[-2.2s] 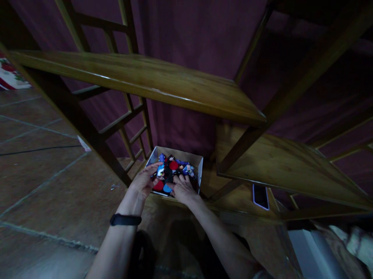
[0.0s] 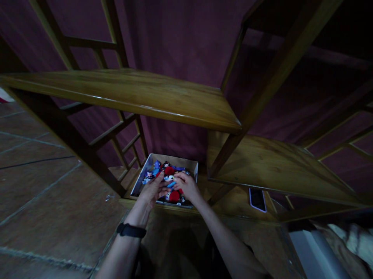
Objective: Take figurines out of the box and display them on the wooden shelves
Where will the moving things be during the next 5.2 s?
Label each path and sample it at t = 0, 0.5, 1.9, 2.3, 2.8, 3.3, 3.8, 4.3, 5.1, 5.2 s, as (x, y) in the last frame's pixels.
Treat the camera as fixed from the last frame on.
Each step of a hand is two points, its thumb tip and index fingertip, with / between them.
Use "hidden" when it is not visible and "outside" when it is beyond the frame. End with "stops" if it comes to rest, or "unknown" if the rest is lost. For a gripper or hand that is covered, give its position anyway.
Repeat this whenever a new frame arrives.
blue and white figurine: (169, 179) (171, 177) (178, 171) stops
round blue figurine base: (171, 184) (170, 184) (171, 175) stops
left hand: (166, 174)/(167, 178) (168, 172)/(170, 177) (173, 178)/(170, 170) (172, 176)/(170, 170) (166, 171)/(168, 173) (169, 172)/(170, 175) (171, 177)/(169, 175) (170, 175)/(168, 176) (174, 178)/(171, 177) (174, 178)/(172, 177)
right hand: (175, 179)/(172, 178) (176, 175)/(175, 176) (181, 172)/(183, 169) (181, 173)/(182, 170) (180, 173)/(180, 171) (179, 174)/(178, 171) (181, 173)/(181, 171) (179, 174)/(179, 171) stops

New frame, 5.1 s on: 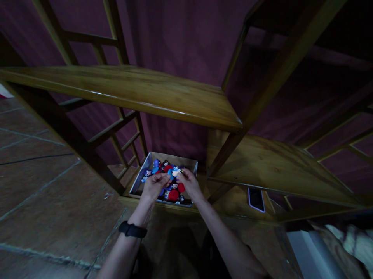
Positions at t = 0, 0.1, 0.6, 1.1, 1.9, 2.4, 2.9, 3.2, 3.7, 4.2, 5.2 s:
round blue figurine base: (171, 174) (171, 174) (171, 175) (170, 177) (172, 176) (171, 178) (172, 179) stops

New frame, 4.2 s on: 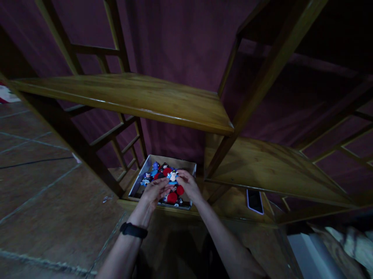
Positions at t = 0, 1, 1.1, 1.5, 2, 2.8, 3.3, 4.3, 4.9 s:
blue and white figurine: (173, 177) (172, 177) (173, 178) (174, 178) (173, 178) (171, 182) (172, 189) (182, 188) (180, 187)
round blue figurine base: (173, 183) (172, 183) (173, 183) (173, 184) (170, 180) (170, 187) (172, 196) (182, 194) (181, 193)
left hand: (170, 181)/(169, 179) (170, 183)/(169, 180) (170, 183)/(169, 180) (171, 183)/(170, 179) (170, 182)/(168, 178) (168, 186)/(166, 184) (171, 194)/(168, 191) (181, 192)/(180, 188) (181, 191)/(178, 187)
right hand: (177, 178)/(176, 173) (177, 178)/(176, 174) (177, 178)/(176, 173) (175, 181)/(175, 176) (175, 180)/(175, 176) (177, 184)/(176, 182) (178, 192)/(177, 189) (186, 187)/(186, 187) (184, 187)/(184, 187)

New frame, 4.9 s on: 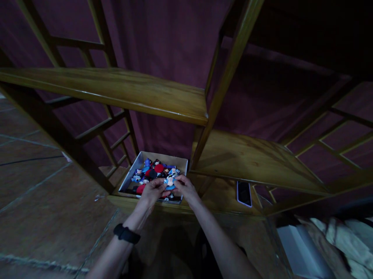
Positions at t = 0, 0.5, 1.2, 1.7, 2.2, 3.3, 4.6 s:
round blue figurine base: (170, 188) (168, 186) (170, 187) (172, 184) (172, 179) (171, 187) (174, 185)
right hand: (174, 182)/(174, 182) (173, 182)/(173, 180) (174, 180)/(173, 179) (177, 177)/(175, 176) (171, 181)/(173, 171) (176, 176)/(174, 178) (176, 177)/(175, 183)

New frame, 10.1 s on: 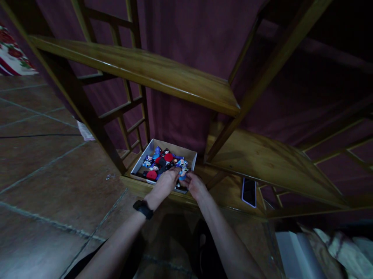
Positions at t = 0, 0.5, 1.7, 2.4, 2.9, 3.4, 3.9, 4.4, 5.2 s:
blue and white figurine: (183, 174) (181, 170) (180, 171) (174, 176) (174, 179) (175, 169) stops
round blue figurine base: (182, 179) (181, 175) (179, 176) (174, 182) (173, 185) (175, 175) stops
left hand: (178, 176)/(182, 172) (178, 173)/(179, 172) (178, 170)/(176, 173) (172, 174)/(171, 174) (172, 177)/(170, 177) (173, 169)/(171, 167) (174, 169)/(171, 167) (173, 170)/(172, 168) (173, 170)/(173, 170)
right hand: (186, 174)/(187, 172) (185, 173)/(186, 170) (183, 170)/(184, 169) (178, 175)/(178, 175) (177, 177)/(176, 178) (178, 172)/(177, 169) stops

